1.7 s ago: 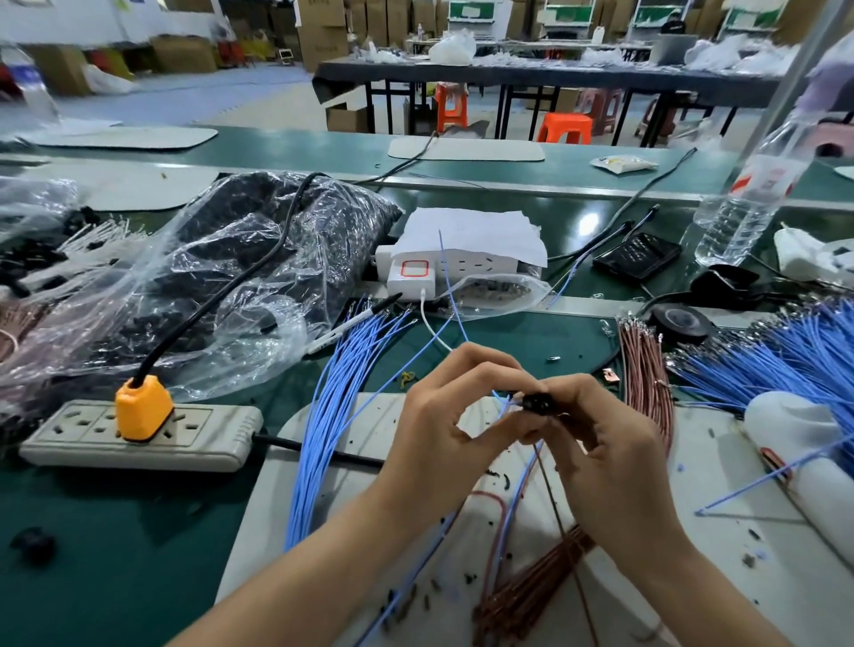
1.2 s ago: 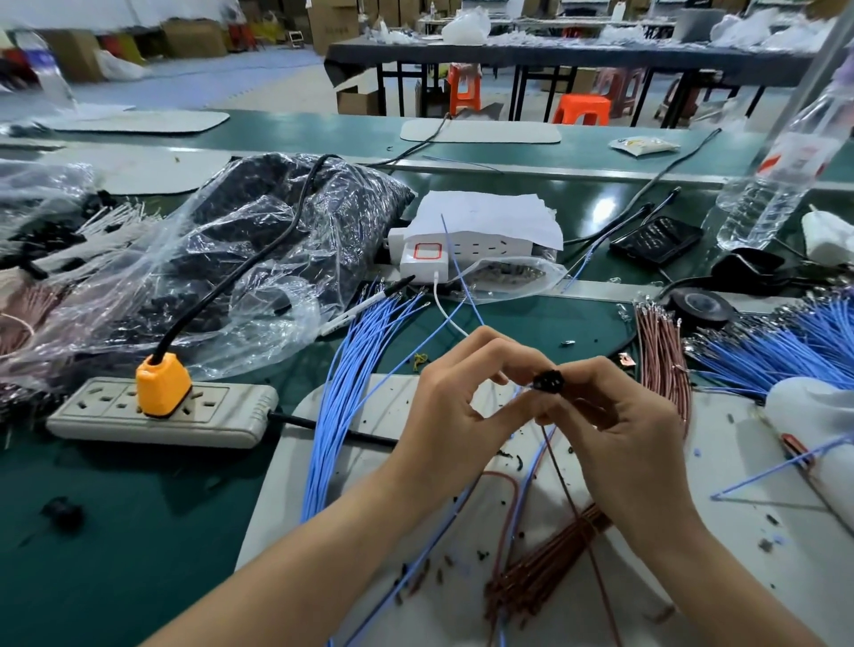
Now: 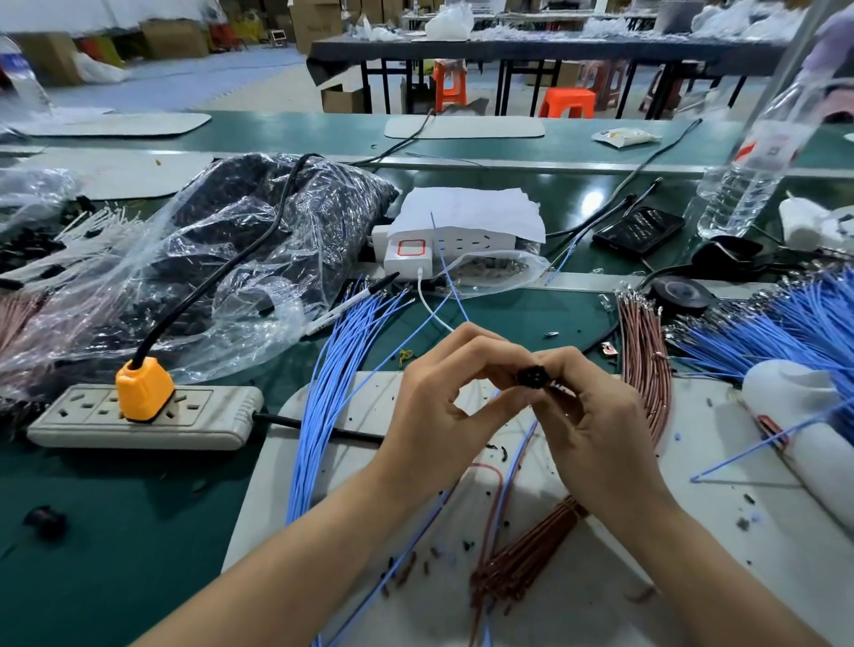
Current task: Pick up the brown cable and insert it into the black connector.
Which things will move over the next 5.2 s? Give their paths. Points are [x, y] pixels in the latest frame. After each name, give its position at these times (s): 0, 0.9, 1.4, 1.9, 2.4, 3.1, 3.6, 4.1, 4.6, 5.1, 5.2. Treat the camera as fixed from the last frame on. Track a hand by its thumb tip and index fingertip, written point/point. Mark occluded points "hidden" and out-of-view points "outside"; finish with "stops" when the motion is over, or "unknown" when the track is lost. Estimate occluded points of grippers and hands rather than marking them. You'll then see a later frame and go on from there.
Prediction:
black connector with blue lead: [532, 378] [533, 375] [534, 381] [528, 371] [536, 381] [530, 379] [528, 377] [530, 379] [522, 370] [485, 335] [483, 335]
brown cable: [560, 388] [565, 416] [571, 412] [572, 411] [573, 410] hidden hidden [658, 484] [658, 481] [588, 413] [595, 416]
left hand: [536, 384]/[535, 356] [538, 379]/[540, 351] [538, 386]/[535, 367] [532, 378]/[531, 359] [531, 384]/[533, 360] [530, 383]/[529, 360] [527, 382]/[528, 361] [522, 380]/[532, 356] [520, 375]/[521, 355] [493, 342]/[497, 330] [491, 343]/[495, 327]
right hand: [521, 384]/[514, 374] [515, 385]/[509, 370] [518, 391]/[514, 380] [511, 391]/[520, 373] [518, 392]/[520, 374] [513, 390]/[511, 375] [510, 392]/[508, 374] [515, 394]/[511, 371] [506, 389]/[502, 376] [531, 280]/[507, 272] [503, 257]/[485, 262]

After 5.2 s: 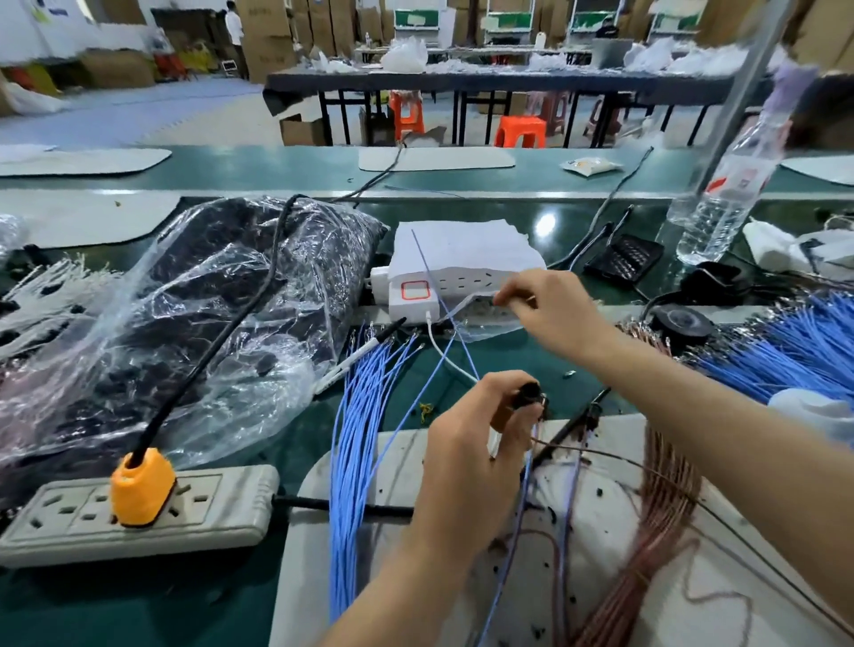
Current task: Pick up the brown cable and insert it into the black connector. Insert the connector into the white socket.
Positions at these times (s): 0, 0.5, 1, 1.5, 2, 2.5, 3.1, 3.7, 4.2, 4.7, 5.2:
black connector with blue lead: [527, 394] [529, 396] [529, 395] [558, 420] [568, 427] [567, 429] [583, 436] [587, 438] [587, 444] [563, 424] [561, 420]
brown cable: [667, 480] [594, 453] [586, 451] [608, 452] [631, 453] [629, 470] [627, 505] [637, 504] [637, 502] [656, 493] outside
small clear bulb: hidden hidden hidden [580, 415] [599, 416] [595, 420] [598, 434] [595, 435] [592, 427] [589, 420] [595, 420]
left hand: [536, 401]/[540, 385] [536, 401]/[536, 382] [536, 403]/[539, 384] [559, 431]/[570, 407] [567, 437]/[569, 414] [575, 433]/[568, 407] [586, 441]/[587, 440] [587, 437]/[601, 449] [580, 443]/[593, 453] [567, 426]/[577, 422] [565, 431]/[577, 409]
right hand: [516, 298]/[497, 303] [456, 332]/[447, 315] [478, 319]/[466, 307] [582, 422]/[581, 400] [611, 420]/[605, 392] [608, 423]/[599, 396] [596, 433]/[590, 426] [603, 434]/[586, 427] [603, 443]/[583, 437] [594, 415]/[590, 411] [615, 422]/[594, 405]

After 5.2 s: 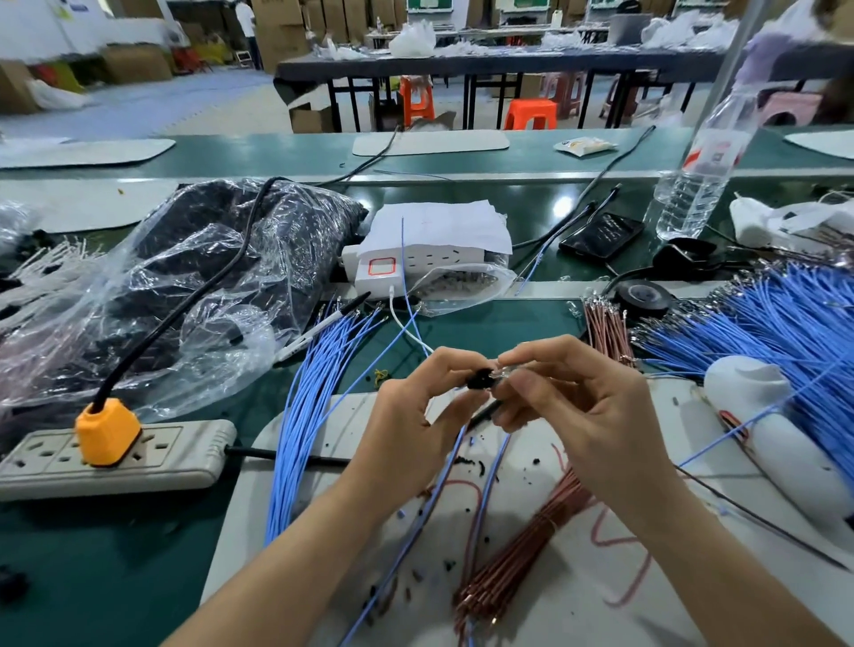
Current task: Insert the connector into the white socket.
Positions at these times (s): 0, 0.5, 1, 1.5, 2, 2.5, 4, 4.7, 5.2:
black connector with blue lead: [480, 379] [484, 382] [494, 396] [504, 414] [496, 389] [484, 374] [519, 394] [506, 383] [510, 398]
brown cable: [721, 496] [721, 500] [737, 484] [739, 491] [740, 499] [687, 473] [679, 458] [662, 452] [676, 461]
small clear bulb: [499, 375] [502, 380] [509, 392] [510, 389] [511, 387] [501, 371] [531, 393] [517, 381] [519, 397]
left hand: [486, 390]/[492, 367] [491, 392]/[501, 371] [498, 405]/[512, 391] [506, 423]/[514, 412] [494, 397]/[505, 371] [482, 380]/[487, 354] [504, 390]/[510, 368] [496, 389]/[496, 370] [498, 396]/[504, 377]
right hand: [516, 376]/[500, 362] [507, 382]/[512, 370] [509, 392]/[510, 390] [519, 414]/[518, 409] [516, 390]/[515, 382] [504, 379]/[505, 357] [499, 394]/[494, 379] [496, 398]/[491, 400] [487, 404]/[489, 388]

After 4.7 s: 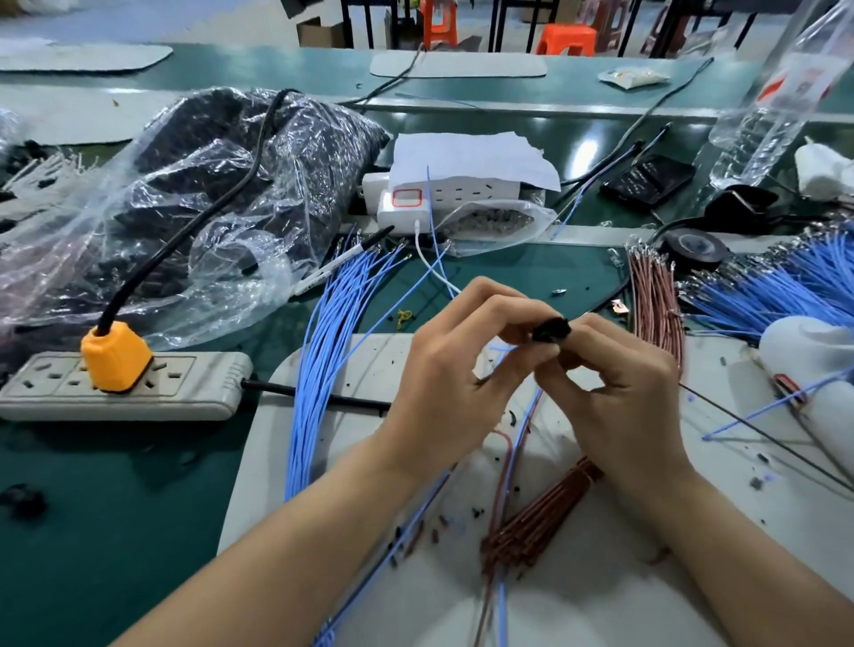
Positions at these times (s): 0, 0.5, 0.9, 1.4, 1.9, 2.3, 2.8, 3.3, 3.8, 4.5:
black connector with blue lead: [550, 330] [556, 345] [561, 347] [553, 336] [556, 342] [553, 337] [552, 336] [548, 339] [549, 333] [530, 329]
brown cable: [727, 412] [749, 423] [754, 424] [736, 418] [733, 421] [737, 421] [748, 423] [736, 416] [755, 429] [788, 445]
small clear bulb: [562, 328] [566, 344] [572, 347] [562, 335] [567, 340] [564, 335] [563, 334] [560, 340] [556, 333] [556, 323]
left hand: [539, 335]/[541, 314] [542, 342]/[551, 322] [548, 342]/[555, 323] [540, 337]/[547, 316] [545, 341]/[551, 320] [550, 344]/[551, 316] [549, 341]/[558, 312] [549, 346]/[554, 319] [549, 344]/[562, 304] [526, 335]/[533, 320]
right hand: [535, 346]/[529, 347] [529, 350]/[533, 333] [532, 351]/[538, 332] [529, 348]/[528, 338] [529, 349]/[538, 335] [528, 353]/[538, 339] [532, 348]/[540, 337] [529, 355]/[528, 348] [546, 342]/[550, 322] [573, 314]/[571, 305]

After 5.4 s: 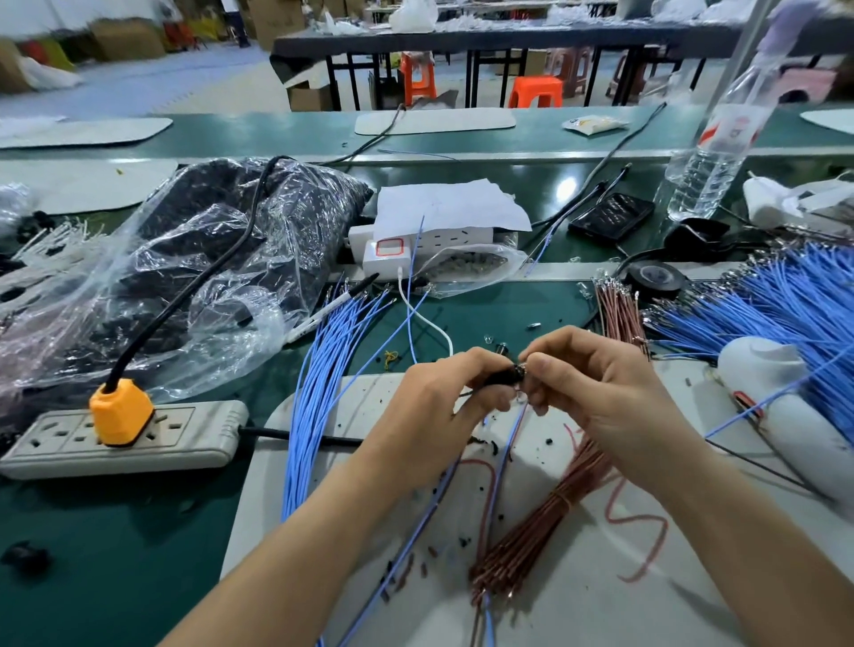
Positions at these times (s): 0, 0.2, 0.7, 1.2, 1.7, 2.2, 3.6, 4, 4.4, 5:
black connector with blue lead: [506, 376] [505, 374] [519, 389] [511, 372] [500, 361] [491, 355] [512, 386] [518, 394] [520, 379] [740, 252]
brown cable: [741, 458] [739, 456] [739, 455] [740, 454] [582, 410] [712, 423] [742, 439] [756, 448] [717, 437] [614, 306]
small clear bulb: [522, 371] [518, 369] [522, 368] [526, 367] [574, 329] [527, 345] [525, 377] [531, 377] [536, 377] hidden
left hand: [508, 381]/[509, 368] [511, 378]/[505, 366] [526, 394]/[518, 387] [515, 370]/[515, 361] [496, 362]/[501, 356] [484, 356]/[506, 346] [514, 395]/[517, 385] [520, 404]/[519, 403] [517, 382]/[534, 371] [494, 358]/[515, 308]
right hand: [533, 364]/[523, 362] [521, 374]/[522, 368] [536, 385]/[537, 387] [528, 361]/[534, 366] [582, 321]/[585, 321] [544, 347]/[535, 340] [530, 386]/[527, 391] [531, 394]/[522, 397] [557, 376]/[502, 360] [793, 248]/[716, 246]

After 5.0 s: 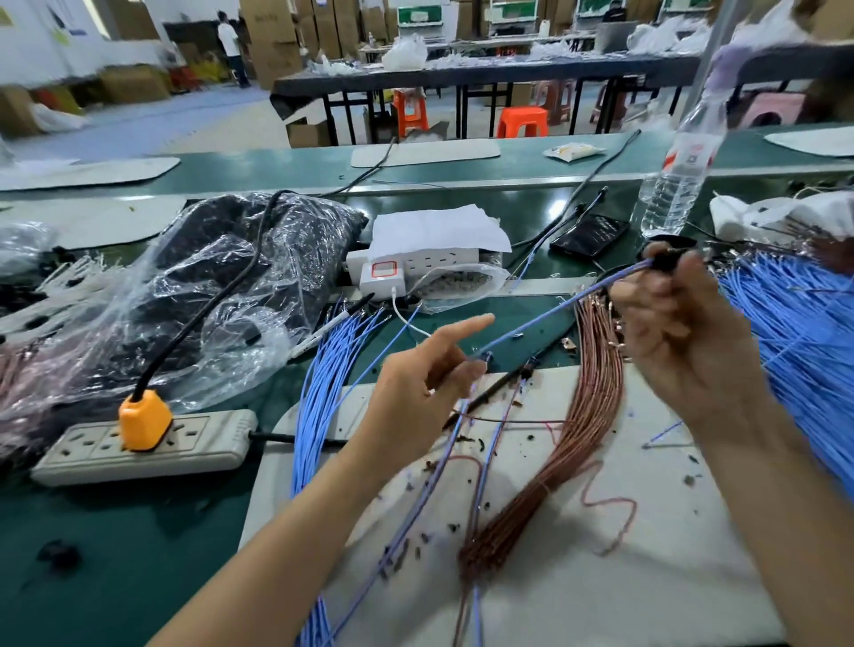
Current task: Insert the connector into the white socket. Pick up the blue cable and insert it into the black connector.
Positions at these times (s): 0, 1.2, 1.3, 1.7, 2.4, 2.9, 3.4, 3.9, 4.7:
black connector with blue lead: [667, 260] hidden hidden [487, 355] stops
brown cable: [567, 308] hidden hidden [439, 496] stops
blue cable: hidden [505, 364] [502, 371] [593, 329] [588, 356] [603, 354] [600, 348] [599, 322] [662, 390]
black connector: hidden hidden hidden hidden hidden hidden hidden [434, 363] [454, 365]
left hand: [476, 360]/[491, 315] [440, 432]/[438, 436] [420, 435]/[414, 430] [366, 359]/[361, 369] [240, 351]/[258, 315] [252, 328]/[261, 326] [247, 316]/[260, 328] [443, 352]/[450, 340] [461, 378]/[467, 350]
right hand: [701, 255]/[649, 256] [451, 361]/[421, 378] [471, 350]/[432, 377] [607, 313]/[611, 316] [536, 326]/[528, 319] [530, 360]/[525, 341] [527, 344]/[497, 354] [493, 353]/[482, 346] [544, 343]/[525, 336]

